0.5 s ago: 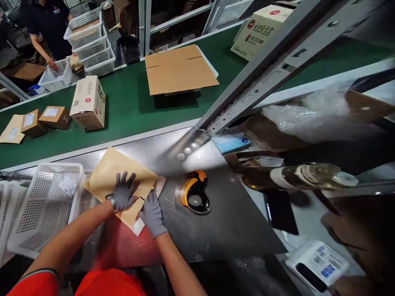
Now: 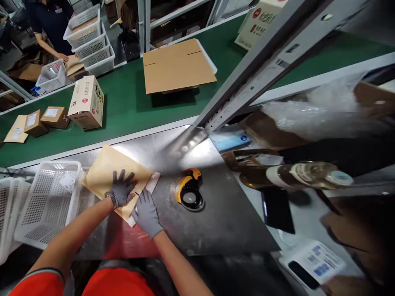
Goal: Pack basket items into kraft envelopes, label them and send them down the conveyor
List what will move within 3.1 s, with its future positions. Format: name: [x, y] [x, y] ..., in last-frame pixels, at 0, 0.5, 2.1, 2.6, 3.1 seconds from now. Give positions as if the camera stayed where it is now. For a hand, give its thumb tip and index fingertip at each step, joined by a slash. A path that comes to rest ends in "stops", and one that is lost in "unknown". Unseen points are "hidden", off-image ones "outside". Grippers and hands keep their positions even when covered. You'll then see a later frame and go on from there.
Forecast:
kraft envelope: [118, 182] [116, 178] [111, 185] [116, 189] [122, 193]
white adhesive backing strip: [144, 198] [144, 194] outside hidden hidden
left hand: [133, 195]/[137, 183] [139, 195]/[141, 178] [131, 214]/[137, 190] unknown
right hand: [132, 207]/[134, 195] [132, 217]/[132, 208] outside unknown

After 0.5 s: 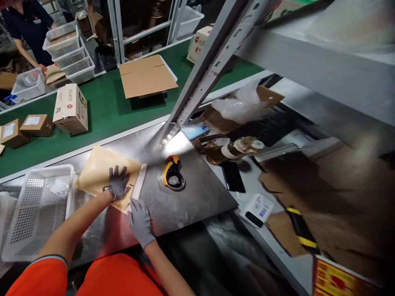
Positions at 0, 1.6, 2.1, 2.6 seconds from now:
kraft envelope: [110, 178] [106, 185] [111, 187] [117, 190]
white adhesive backing strip: [138, 187] [272, 256] hidden hidden
left hand: [133, 190]/[132, 174] [128, 209]/[131, 186] unknown
right hand: [130, 211]/[128, 204] outside unknown

